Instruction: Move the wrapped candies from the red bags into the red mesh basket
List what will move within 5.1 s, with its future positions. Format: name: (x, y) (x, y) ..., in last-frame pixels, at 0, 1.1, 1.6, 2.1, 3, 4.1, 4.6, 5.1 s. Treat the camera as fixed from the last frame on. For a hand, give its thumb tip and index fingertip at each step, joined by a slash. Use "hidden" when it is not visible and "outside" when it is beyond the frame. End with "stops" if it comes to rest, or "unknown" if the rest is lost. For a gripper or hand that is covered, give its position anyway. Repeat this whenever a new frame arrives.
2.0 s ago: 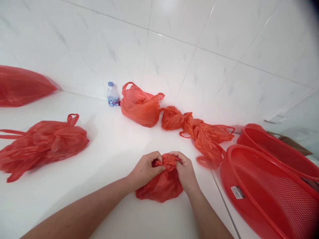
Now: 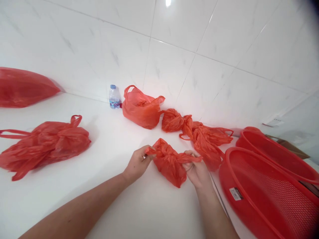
knotted red plastic bag: (170, 163) (169, 171) (168, 170) (164, 171) (85, 151) (74, 152) stops
red plastic bag: (187, 127) (187, 127) (187, 127) (187, 127) (187, 127) (184, 129) (162, 138) (146, 133)
left hand: (154, 152)/(154, 157) (155, 155)/(156, 160) (155, 156)/(156, 158) (152, 163)/(160, 156) (84, 162)/(91, 152) (154, 153)/(155, 139) (153, 149)/(151, 136) (142, 138)/(142, 135)
right hand: (189, 156)/(188, 154) (184, 156)/(182, 157) (185, 155)/(185, 157) (182, 158)/(180, 153) (175, 158)/(172, 157) (171, 146)/(171, 135) (141, 170)/(141, 171) (151, 158)/(150, 155)

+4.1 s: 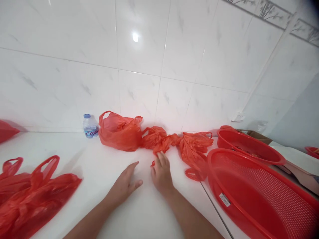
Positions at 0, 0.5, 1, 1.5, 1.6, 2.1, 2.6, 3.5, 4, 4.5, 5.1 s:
red plastic bag: (164, 145) (144, 159) (126, 159) (120, 168) (121, 168) (141, 184) (148, 165) (146, 162) (141, 169) (140, 167) (148, 172)
left hand: (139, 179)/(138, 162) (136, 176)/(134, 160) (122, 166)/(123, 162) (119, 166)/(122, 165) (117, 165)/(121, 164) (110, 163)/(112, 163) (139, 187)/(143, 190) (134, 178)/(134, 175) (136, 175)/(135, 182) (129, 170)/(129, 178) (133, 174)/(133, 179)
right hand: (156, 166)/(154, 154) (125, 206)/(125, 207) (134, 188)/(134, 184) (142, 180)/(140, 176) (147, 177)/(143, 176) (166, 168)/(165, 163) (174, 166)/(171, 162) (168, 163)/(167, 154) (159, 174)/(155, 164) (162, 171)/(160, 161) (143, 183)/(138, 182)

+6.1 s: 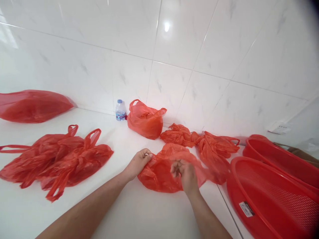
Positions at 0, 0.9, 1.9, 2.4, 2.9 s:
red plastic bag: (167, 170) (170, 168) (164, 163) (164, 161) (165, 174)
left hand: (154, 154)/(151, 158) (152, 173)/(159, 163) (145, 148)/(147, 149) (140, 145)/(143, 146) (160, 169)/(162, 170)

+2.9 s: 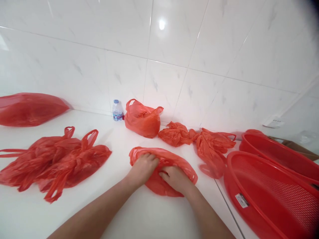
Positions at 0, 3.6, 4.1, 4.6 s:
red plastic bag: (163, 171) hidden (160, 167) (158, 164)
red mesh basket: (274, 195) outside outside outside
red candy packet with black and white lettering: hidden (198, 205) outside (251, 202)
orange-red candy packet: hidden (253, 210) outside (309, 236)
dark red and white wrapped candy: hidden outside outside (281, 237)
red and gold wrapped candy: hidden outside outside (261, 221)

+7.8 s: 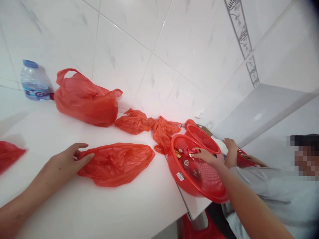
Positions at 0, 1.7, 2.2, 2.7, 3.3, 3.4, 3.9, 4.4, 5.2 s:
red plastic bag: (116, 163) (115, 170) (117, 170) (119, 169) (117, 171) (117, 171) (116, 170) (117, 172) (123, 150)
red candy packet with black and white lettering: (192, 153) (108, 169) (108, 169) (108, 169) (108, 169) (108, 169) (108, 169) (106, 171) hidden
orange-red candy packet: (196, 155) (121, 169) (121, 169) (121, 169) hidden hidden hidden hidden hidden
dark red and white wrapped candy: (195, 173) (196, 173) (191, 162) (175, 143) (127, 170) (127, 170) (127, 170) (125, 173) hidden
red and gold wrapped candy: (178, 155) (178, 155) (178, 155) (178, 155) (178, 155) (178, 155) (180, 153) (123, 162) hidden
right hand: (192, 154)/(194, 154) (192, 166)/(195, 160) (191, 164)/(193, 163) (175, 151)/(173, 144) (184, 155)/(186, 156) (185, 165)/(190, 164) (189, 158)/(193, 156) (141, 166)/(144, 160) (166, 135)/(167, 138)

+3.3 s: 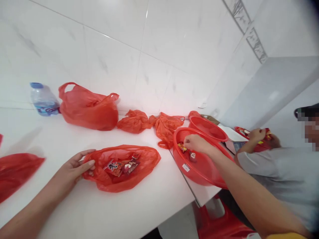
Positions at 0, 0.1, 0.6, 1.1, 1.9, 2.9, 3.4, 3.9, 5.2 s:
red plastic bag: (123, 167) (123, 168) (122, 167) (121, 168) (118, 148) (122, 163) (118, 151) (119, 157) (122, 161)
red and gold wrapped candy: (183, 149) (183, 149) (183, 145) (129, 160) hidden hidden hidden hidden hidden
left hand: (96, 161)/(96, 151) (96, 162)/(96, 151) (97, 162)/(96, 151) (96, 162)/(95, 152) (71, 104)/(58, 87) (94, 175)/(83, 140) (101, 135)/(103, 134) (107, 142)/(107, 147) (115, 152)/(114, 145)
right hand: (184, 146)/(187, 147) (188, 155)/(191, 154) (190, 149)/(194, 146) (142, 160)/(144, 155) (160, 129)/(163, 132) (161, 171)/(156, 148) (133, 137)/(130, 132) (138, 129)/(124, 135) (126, 138)/(120, 145)

